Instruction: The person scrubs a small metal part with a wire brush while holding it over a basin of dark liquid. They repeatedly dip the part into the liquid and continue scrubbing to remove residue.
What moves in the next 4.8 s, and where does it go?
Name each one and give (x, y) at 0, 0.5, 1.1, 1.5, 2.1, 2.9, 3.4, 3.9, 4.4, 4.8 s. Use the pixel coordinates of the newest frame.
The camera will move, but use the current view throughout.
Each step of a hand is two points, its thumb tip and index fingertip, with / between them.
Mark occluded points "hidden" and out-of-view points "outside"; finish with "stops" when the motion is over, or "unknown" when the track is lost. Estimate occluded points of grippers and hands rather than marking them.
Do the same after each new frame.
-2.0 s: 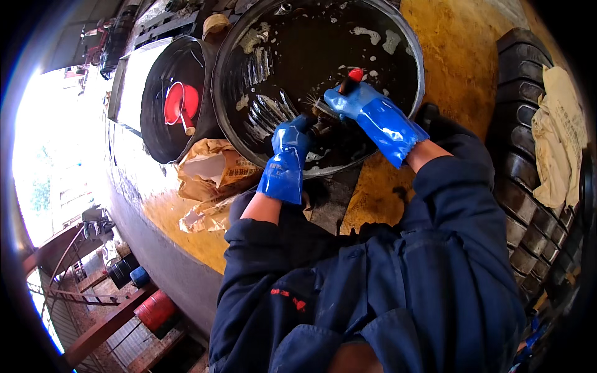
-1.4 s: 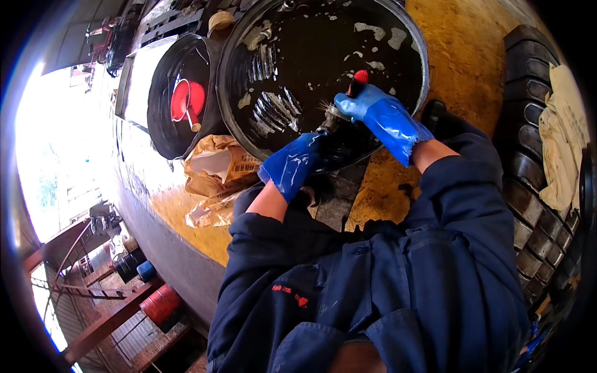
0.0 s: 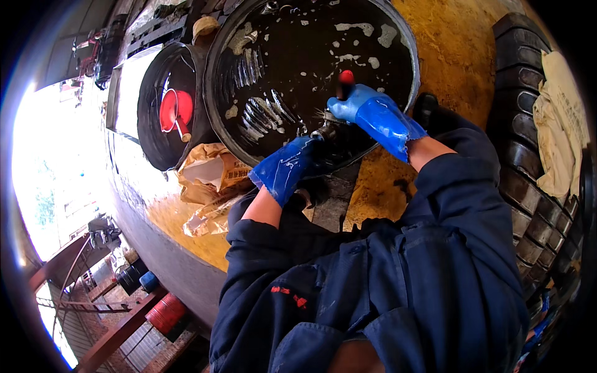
brush with red-tipped black handle: (340, 99) (332, 80) (326, 90) (346, 93) (352, 86) (323, 76) (311, 85) (326, 80) (344, 78) (321, 83)
hollow cylindrical metal sleeve: (324, 133) (308, 117) (316, 131) (324, 116) (323, 105) (271, 112) (271, 116) (284, 114) (271, 110) (275, 112)
left hand: (324, 135)/(329, 141) (307, 121)/(301, 115) (310, 138)/(309, 125) (318, 125)/(322, 117) (327, 112)/(318, 106) (257, 104)/(271, 111) (259, 105)/(275, 111) (264, 102)/(282, 103) (253, 109)/(259, 98) (261, 112)/(264, 97)
right hand: (330, 102)/(343, 106) (316, 86)/(329, 93) (323, 95)/(333, 99) (335, 96)/(345, 100) (342, 85)/(350, 87) (308, 76)/(315, 83) (299, 90)/(290, 84) (305, 89)/(317, 95) (333, 80)/(344, 87) (309, 70)/(312, 78)

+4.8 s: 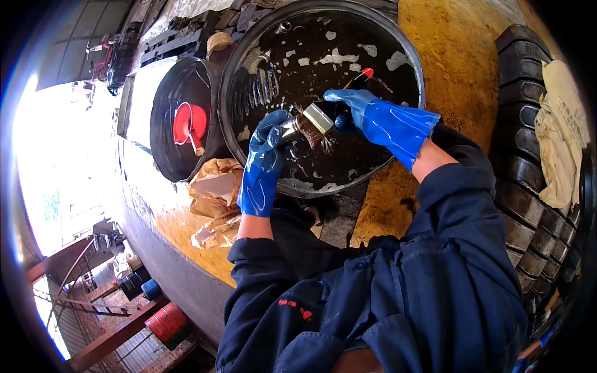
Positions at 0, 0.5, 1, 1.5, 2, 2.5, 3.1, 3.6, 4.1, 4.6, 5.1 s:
brush with red-tipped black handle: (334, 104) (329, 112) (315, 162) (348, 106) (341, 105) (324, 136) (342, 112) (337, 113) (325, 114) (345, 106) (332, 123)
hollow cylindrical metal sleeve: (289, 131) (288, 132) (290, 136) (285, 134) (296, 136) (298, 140) (310, 136) (300, 133) (308, 137) (306, 141) (321, 149)
left hand: (276, 130)/(279, 115) (261, 119)/(277, 116) (273, 115)/(290, 113) (300, 134)/(294, 121) (315, 147)/(307, 127) (316, 152)/(311, 132) (310, 146)/(312, 126) (306, 137)/(301, 119) (318, 145)/(314, 124) (322, 153)/(317, 136) (336, 168)/(325, 149)
right hand: (322, 91)/(325, 99) (312, 121)/(314, 122) (320, 157)/(306, 148) (340, 114)/(348, 118) (329, 111)/(333, 114) (313, 144)/(305, 137) (330, 116)/(340, 124) (322, 100)/(326, 108) (315, 129)/(320, 127) (341, 112)/(350, 115) (332, 123)/(335, 121)

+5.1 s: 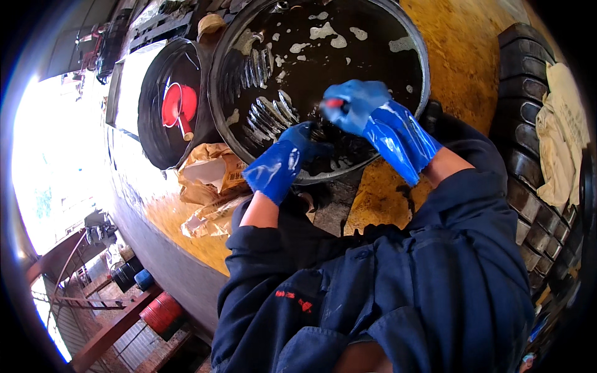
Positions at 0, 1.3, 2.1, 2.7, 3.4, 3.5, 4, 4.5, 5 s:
brush with red-tipped black handle: (330, 106) (385, 98) stops
hollow cylindrical metal sleeve: (316, 133) (243, 91) (222, 109) (236, 98) (238, 97) (239, 97) (241, 97) (241, 96) (233, 105)
left hand: (332, 153)/(320, 134) (261, 87)/(243, 83) (233, 105)/(222, 100) (252, 95)/(236, 90) unknown
right hand: (329, 106)/(333, 104) (375, 101)/(375, 97) stops

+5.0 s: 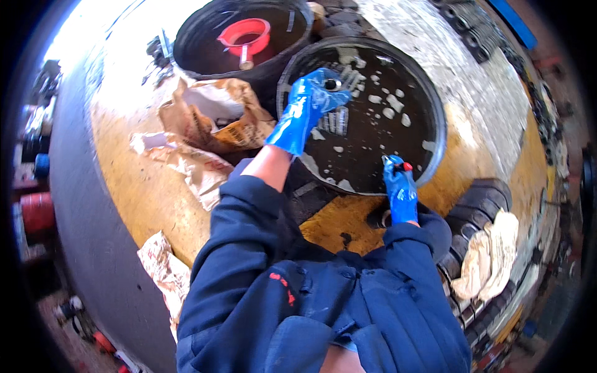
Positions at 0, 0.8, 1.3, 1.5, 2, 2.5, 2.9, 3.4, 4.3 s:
brush with red-tipped black handle: (396, 165) (393, 164) (384, 163) (382, 162) (378, 165) (376, 165) (377, 165) (373, 165) (377, 151)
left hand: (343, 89)/(332, 76) (242, 87)/(235, 83) (365, 127)/(359, 108) (379, 129)/(370, 102) (365, 122)/(366, 109) (361, 121)/(364, 116) (353, 117)/(354, 113) (354, 112)/(352, 109) (345, 139)/(342, 135)
right hand: (388, 161)/(389, 159) (389, 162)/(389, 160) (382, 161)/(385, 163) (380, 162)/(385, 160) (376, 164)/(381, 161) (377, 165)/(383, 160) (378, 164)/(382, 163) (372, 168)/(382, 166) (377, 153)/(377, 156)

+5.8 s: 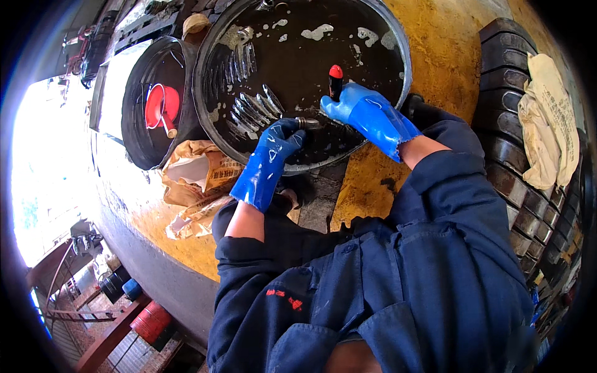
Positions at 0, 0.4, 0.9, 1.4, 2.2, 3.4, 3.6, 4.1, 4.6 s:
brush with red-tipped black handle: (335, 91) (333, 92) (337, 79) (317, 66) (303, 94) (299, 89) (305, 88) (298, 110) (324, 95)
hollow cylindrical metal sleeve: (307, 124) (301, 119) (292, 111) (282, 104) (275, 120) (272, 102) (270, 102) (273, 104) (267, 96)
left hand: (302, 134)/(300, 125) (304, 127)/(306, 107) (301, 119)/(301, 116) (290, 114)/(290, 108) (277, 103)/(289, 104) (258, 93)/(271, 88) (253, 93)/(267, 88) (257, 94)/(268, 89) (284, 105)/(276, 93)
right hand: (324, 101)/(336, 105) (321, 100)/(334, 107) (341, 89)/(345, 89) (305, 75)/(305, 80) (294, 104)/(289, 100) (294, 94)/(289, 89) (296, 95)/(290, 85) (290, 110)/(282, 98) (323, 96)/(329, 98)

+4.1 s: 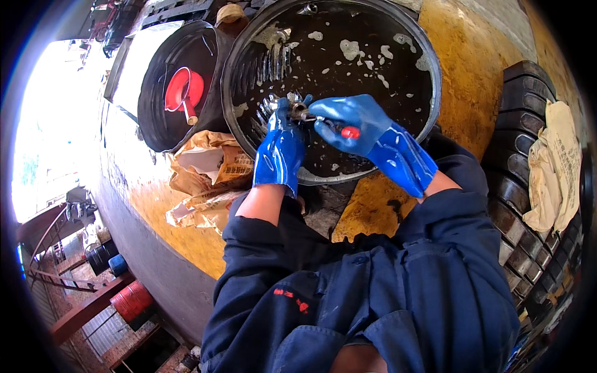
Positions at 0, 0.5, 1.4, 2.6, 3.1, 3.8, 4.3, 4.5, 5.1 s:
brush with red-tipped black handle: (328, 124) (352, 111) (340, 113) (357, 99) (362, 91) (379, 99) (388, 115) (388, 110) (390, 110)
hollow cylindrical metal sleeve: (298, 111) (295, 102) (307, 117) (311, 119) (317, 129) (334, 112) (294, 86) (276, 88) (256, 91)
left hand: (285, 98)/(296, 95) (310, 114)/(303, 100) (311, 125)/(312, 114) (306, 122)/(304, 116) (321, 140)/(317, 125) (343, 125)/(336, 115) (309, 95)/(301, 79) (295, 94)/(285, 79) (280, 98)/(270, 84)
right hand: (321, 123)/(315, 109) (351, 113)/(356, 115) (333, 114)/(328, 108) (352, 103)/(357, 105) (352, 91)/(362, 99) (373, 102)/(376, 104) (377, 115)/(379, 111) stops

